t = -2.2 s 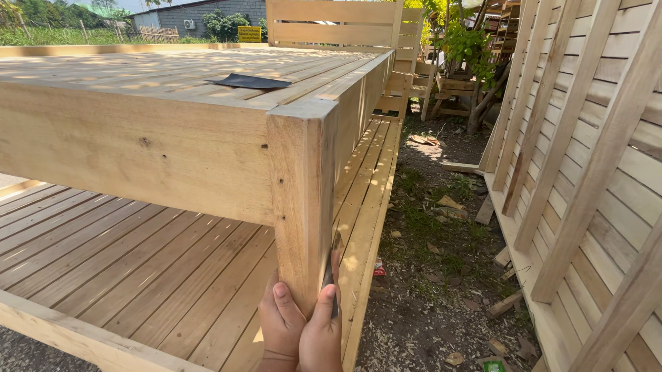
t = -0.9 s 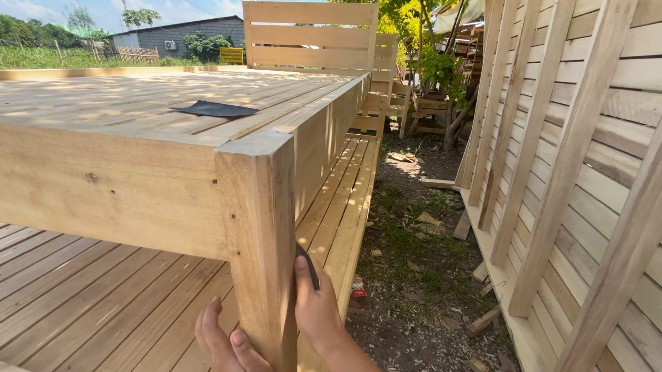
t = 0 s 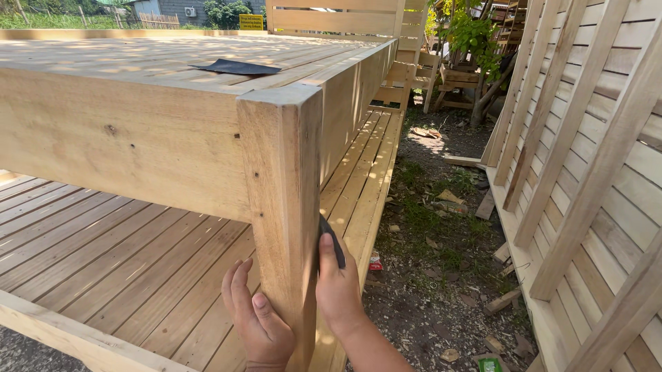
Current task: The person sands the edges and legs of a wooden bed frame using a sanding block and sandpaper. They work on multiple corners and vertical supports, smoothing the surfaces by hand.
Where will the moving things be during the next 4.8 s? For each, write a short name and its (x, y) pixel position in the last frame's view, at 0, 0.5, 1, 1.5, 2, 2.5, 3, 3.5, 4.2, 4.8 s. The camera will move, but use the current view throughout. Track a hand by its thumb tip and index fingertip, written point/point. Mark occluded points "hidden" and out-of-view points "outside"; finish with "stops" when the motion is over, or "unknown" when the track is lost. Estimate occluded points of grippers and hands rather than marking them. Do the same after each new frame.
black sandpaper sheet with tan backing: (331, 240) (330, 260) (331, 281) (319, 293) (317, 308) (318, 301) (322, 313) (323, 352) (337, 301) (200, 232)
left hand: (257, 293)/(247, 261) (259, 292)/(249, 258) (259, 290)/(252, 257) (260, 289)/(254, 256) (259, 288)/(276, 268) (257, 295)/(278, 279) (255, 298)/(275, 273) (257, 303)/(276, 284) (316, 337)/(309, 333) (301, 233)/(277, 217)
right hand: (330, 246)/(316, 246) (328, 263)/(312, 263) (328, 279)/(317, 277) (318, 287)/(326, 252) (310, 311)/(317, 277) (318, 296)/(321, 264) (318, 314)/(299, 313) (327, 338)/(323, 339) (359, 324)/(361, 308) (325, 348)/(360, 311)

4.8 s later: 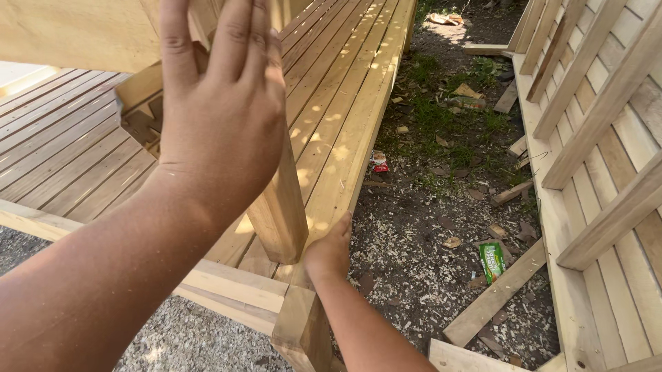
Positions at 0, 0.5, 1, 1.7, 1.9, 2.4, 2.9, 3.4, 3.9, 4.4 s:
black sandpaper sheet with tan backing: (145, 103) (215, 116) (248, 182) (284, 228) (258, 169) (309, 210) (387, 191) (311, 227) (321, 225) (318, 227)
left hand: (269, 104)/(238, 86) (270, 175)/(297, 111) (281, 233)/(290, 197) (305, 269)/(305, 239) (280, 216)/(285, 184) (331, 234)/(333, 231) (299, 206)/(299, 212) (263, 231)/(267, 224) stops
right hand: (322, 233)/(356, 199) (322, 236)/(355, 205) (322, 237)/(356, 206) (315, 225)/(352, 197) (328, 223)/(337, 209) (369, 228)/(354, 229) (401, 209)/(384, 202) (314, 245)/(312, 220) (318, 264)/(318, 246) (317, 245)/(324, 217)

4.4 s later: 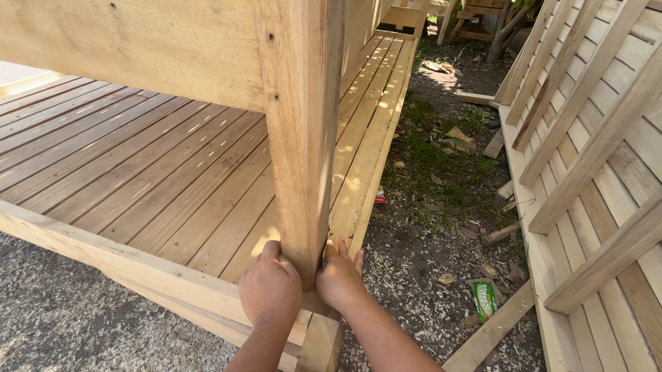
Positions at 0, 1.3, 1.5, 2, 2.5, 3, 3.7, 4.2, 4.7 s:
black sandpaper sheet with tan backing: (325, 256) (328, 262) (327, 254) (320, 271) (251, 162) (268, 169) (239, 243) (292, 167) (281, 136)
left hand: (278, 259)/(279, 251) (276, 259)/(277, 250) (277, 258)/(277, 249) (296, 293)/(302, 251) (260, 161)/(251, 126) (270, 185)/(292, 178) (199, 230)/(120, 185) (287, 171)/(282, 151) (280, 161)/(305, 185)
right hand: (323, 275)/(331, 247) (334, 267)/(328, 251) (330, 295)/(326, 287) (328, 281)/(328, 273) (299, 139)/(337, 102) (294, 140)/(331, 112) (265, 242)/(264, 235) (300, 151)/(337, 127) (307, 172)/(335, 143)

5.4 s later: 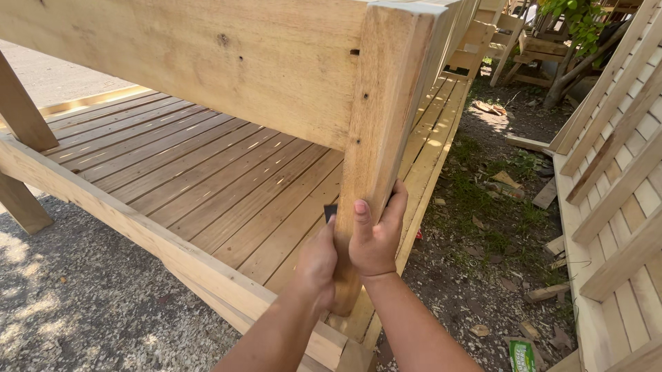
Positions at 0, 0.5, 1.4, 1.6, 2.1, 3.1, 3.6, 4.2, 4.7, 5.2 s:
black sandpaper sheet with tan backing: (330, 213) (334, 193) (326, 166) (320, 226) (335, 231) (319, 116) (315, 142) (321, 211) (315, 202) (333, 225)
left hand: (329, 216)/(349, 223) (335, 209)/(356, 209) (326, 194)/(350, 194) (322, 223)/(345, 223) (341, 232)/(330, 204) (373, 103)/(367, 57) (364, 132)/(362, 91) (369, 204)/(372, 167) (371, 193)/(380, 155) (359, 248)/(361, 216)
right hand: (359, 204)/(386, 178) (358, 206)/(386, 177) (357, 211)/(386, 178) (368, 211)/(387, 179) (370, 197)/(380, 176) (377, 178)/(368, 173) (380, 178)/(359, 179) (380, 177)/(345, 183) (383, 173)/(360, 169) (380, 174)/(352, 181)

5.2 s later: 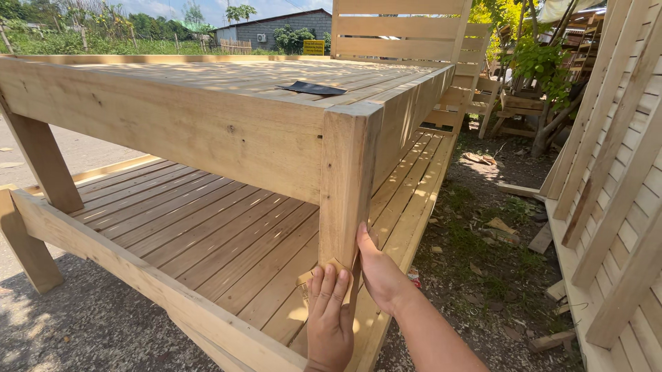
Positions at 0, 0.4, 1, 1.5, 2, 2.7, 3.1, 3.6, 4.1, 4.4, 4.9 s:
black sandpaper sheet with tan backing: (323, 272) (333, 206) (314, 288) (321, 276) (315, 253) (312, 270) (311, 252) (313, 304) (343, 252) (337, 331) (348, 334)
left hand: (347, 293)/(347, 263) (335, 224)/(326, 198) (315, 281)/(333, 284) (329, 272)/(345, 277) (316, 255)/(333, 255) (312, 271)/(327, 273) (313, 257)/(332, 256) (294, 296)/(293, 289) (335, 264)/(319, 263) (319, 339)/(306, 336) (333, 354)/(315, 334)
right hand: (363, 225)/(341, 232) (367, 224)/(350, 224) (342, 237)/(363, 226) (324, 249)/(362, 228) (325, 251)/(361, 229) (328, 246)/(363, 227) (331, 248)/(365, 231) (334, 327)/(335, 315) (347, 259)/(359, 261) (336, 337)/(351, 343) (344, 346)/(364, 347)

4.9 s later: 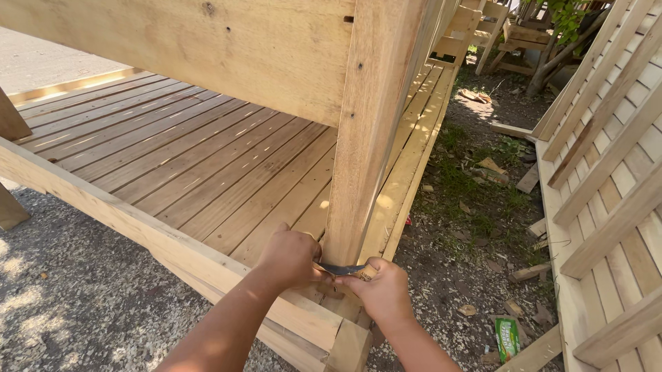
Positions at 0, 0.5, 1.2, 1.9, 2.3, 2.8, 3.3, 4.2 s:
black sandpaper sheet with tan backing: (344, 272) (342, 276) (338, 278) (332, 268) (366, 130) (347, 206) (333, 277) (340, 189)
left hand: (330, 291)/(310, 272) (330, 295)/(310, 277) (325, 301)/(305, 281) (335, 287)/(311, 271) (350, 157)/(323, 166) (336, 221)/(311, 221) (327, 293)/(303, 280) (331, 209)/(301, 206)
right hand: (341, 284)/(361, 283) (333, 283)/(348, 280) (327, 287)/(346, 281) (329, 272)/(345, 264) (370, 139)/(391, 133) (350, 215)/(381, 232) (325, 288)/(342, 282) (343, 195)/(370, 203)

